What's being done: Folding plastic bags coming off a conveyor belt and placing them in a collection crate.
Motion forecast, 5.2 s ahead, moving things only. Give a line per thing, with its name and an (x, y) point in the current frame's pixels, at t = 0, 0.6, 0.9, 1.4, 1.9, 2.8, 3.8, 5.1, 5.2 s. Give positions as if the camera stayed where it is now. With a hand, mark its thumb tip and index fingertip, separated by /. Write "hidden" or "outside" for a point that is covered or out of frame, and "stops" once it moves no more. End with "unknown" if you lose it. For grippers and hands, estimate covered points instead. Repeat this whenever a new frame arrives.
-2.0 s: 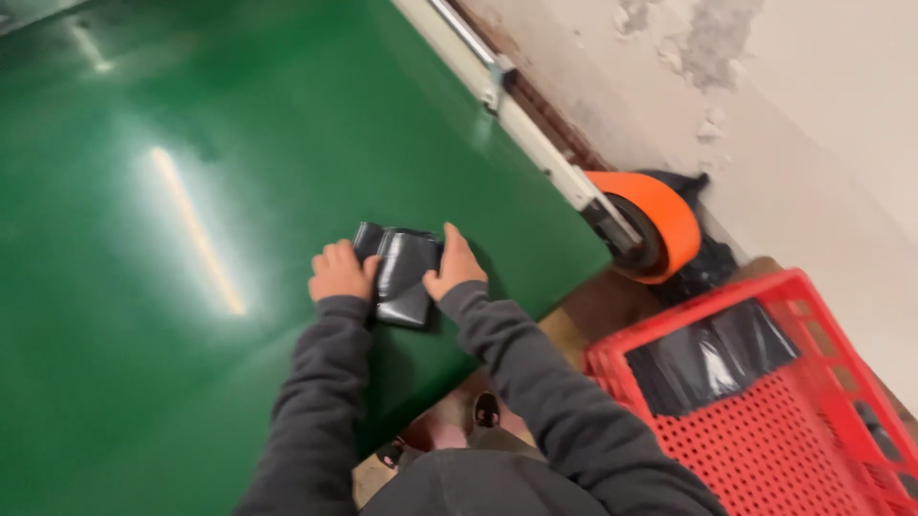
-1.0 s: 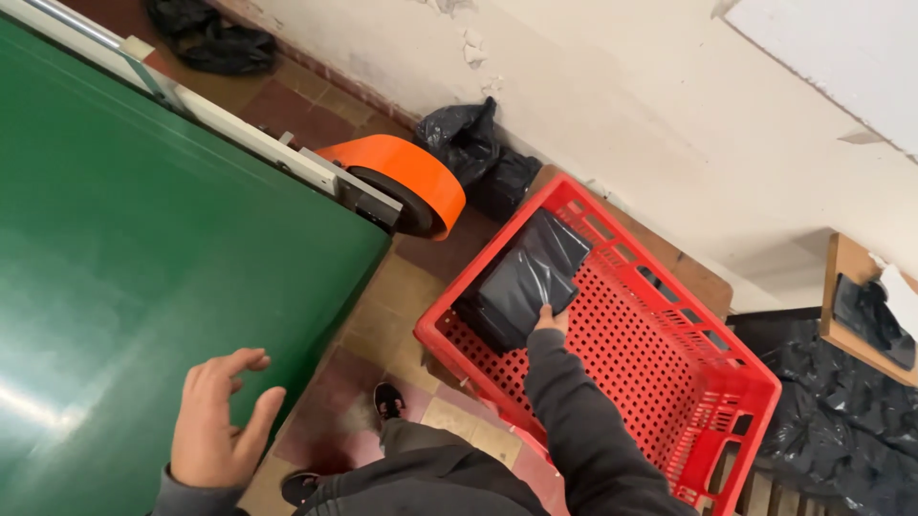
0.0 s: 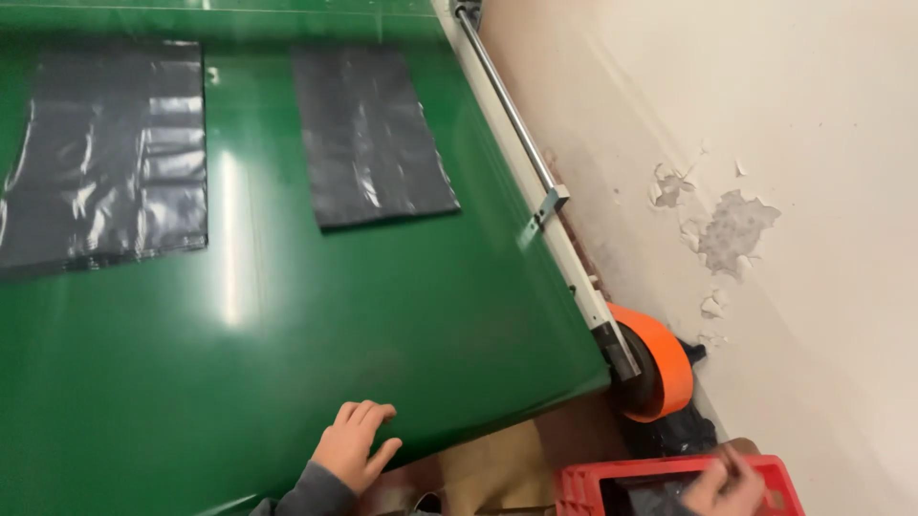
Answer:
narrow black plastic bag: (372, 136) (401, 255) (370, 247) (326, 265) (376, 290) (356, 304) (408, 335) (433, 324) (433, 324)
wide glossy black plastic bag: (108, 155) (108, 155) (108, 155) (108, 155) (108, 155) (108, 155) (108, 155) (100, 353) (135, 339)
left hand: (395, 442)/(392, 410) (346, 453)/(351, 390) (366, 408)/(351, 364) (281, 335)/(284, 327) (311, 230)/(298, 227) (290, 315)/(277, 291) (370, 317)/(351, 307) (71, 456)/(73, 443) (73, 362)/(73, 355)
right hand: (710, 455)/(719, 452) (493, 348)/(532, 333) (494, 315)/(518, 306) (493, 355)/(477, 323) (421, 236)/(436, 211) (443, 331)/(433, 318) (456, 361)/(455, 354) (330, 380)/(332, 360) (314, 322)/(316, 308)

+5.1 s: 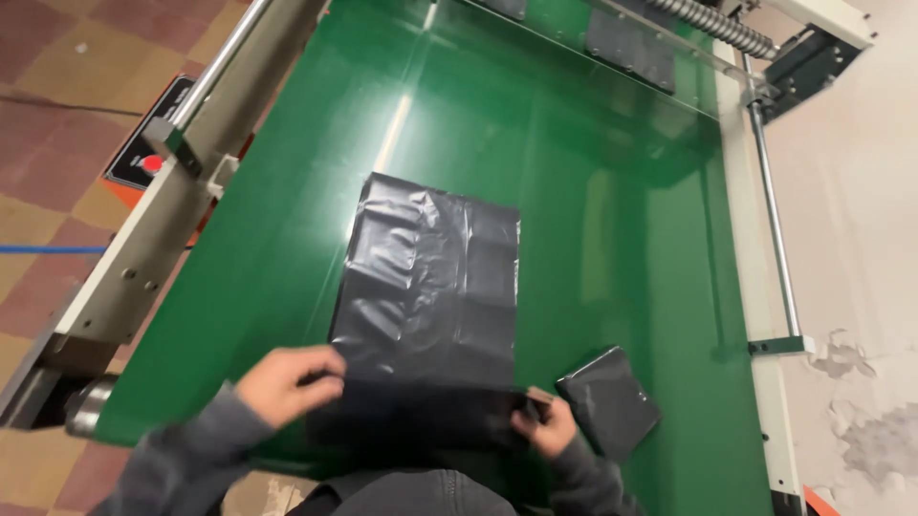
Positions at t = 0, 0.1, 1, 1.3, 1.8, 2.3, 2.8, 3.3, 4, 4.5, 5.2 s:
narrow black plastic bag: (610, 403) (610, 403) (610, 403) (610, 403) (610, 403) (610, 403) (610, 403) (596, 390) outside outside outside
wide glossy black plastic bag: (426, 322) (426, 318) (424, 298) (410, 312) (419, 337) (425, 335) (560, 360) (586, 378) outside outside outside
left hand: (337, 387)/(339, 375) (362, 301)/(361, 293) (359, 206)/(396, 232) (329, 268)/(338, 255) (377, 379)/(373, 378) (411, 312)/(391, 298) (570, 344)/(561, 330) (593, 356)/(582, 334) outside outside outside
right hand: (516, 413)/(522, 394) (522, 350)/(525, 336) (492, 246)/(491, 235) (484, 330)/(479, 320) (393, 399)/(384, 371) (454, 356)/(445, 348) (587, 394)/(617, 376) (615, 409)/(655, 400) outside outside outside

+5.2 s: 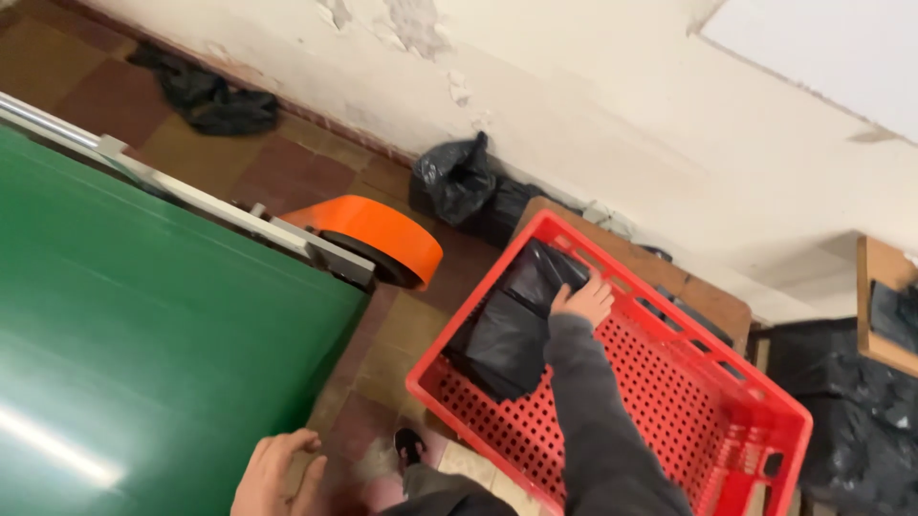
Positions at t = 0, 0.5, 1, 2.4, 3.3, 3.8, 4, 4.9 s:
narrow black plastic bag: (546, 278) (532, 307) hidden hidden hidden hidden hidden hidden
wide glossy black plastic bag: (546, 275) (532, 304) hidden hidden hidden hidden hidden hidden
narrow black plastic bag: hidden outside (11, 430) (108, 430) outside (80, 489) (81, 503) (186, 428)
left hand: (318, 459)/(309, 436) outside outside outside outside/(43, 513) (128, 479)/(58, 464) outside (132, 458)/(135, 462)
right hand: (558, 291)/(582, 278) (473, 317)/(477, 301) (244, 378)/(253, 335) (97, 292)/(109, 279) (177, 455)/(140, 468) (90, 495)/(57, 443) (163, 431)/(137, 376) (255, 396)/(252, 389)

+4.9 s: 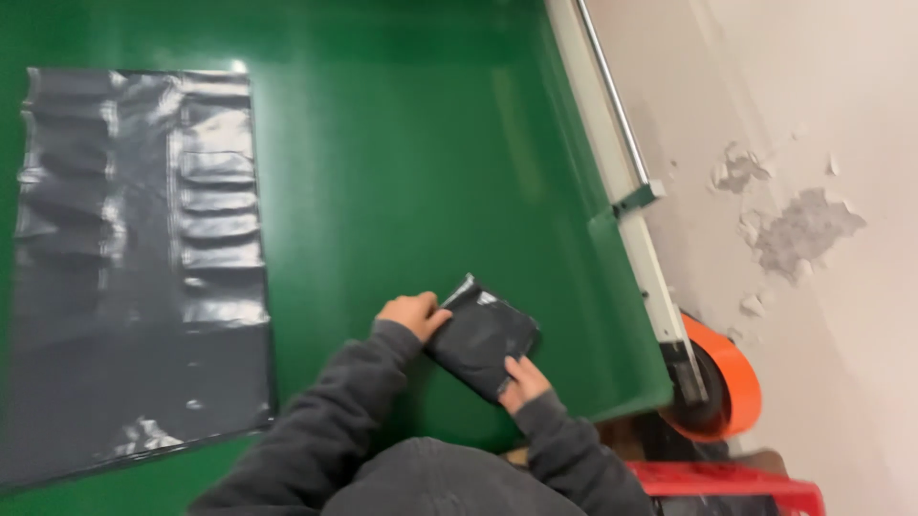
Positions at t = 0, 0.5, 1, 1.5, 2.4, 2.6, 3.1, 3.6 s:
wide glossy black plastic bag: (139, 265) (139, 265) (203, 322) (292, 323) (271, 342) (268, 356) (252, 369) (339, 356)
left hand: (448, 320)/(433, 319) (281, 484)/(235, 427) (257, 472)/(253, 452) (152, 310)/(146, 297) (112, 296)/(197, 290) (89, 348)/(169, 333) (182, 456)/(174, 438) (281, 331)/(271, 352)
right hand: (513, 362)/(504, 352) (345, 432)/(323, 401) (311, 442)/(298, 435) (370, 283)/(373, 275) (294, 306)/(276, 297) (326, 368)/(311, 362) (304, 412)/(278, 386) (347, 400)/(345, 379)

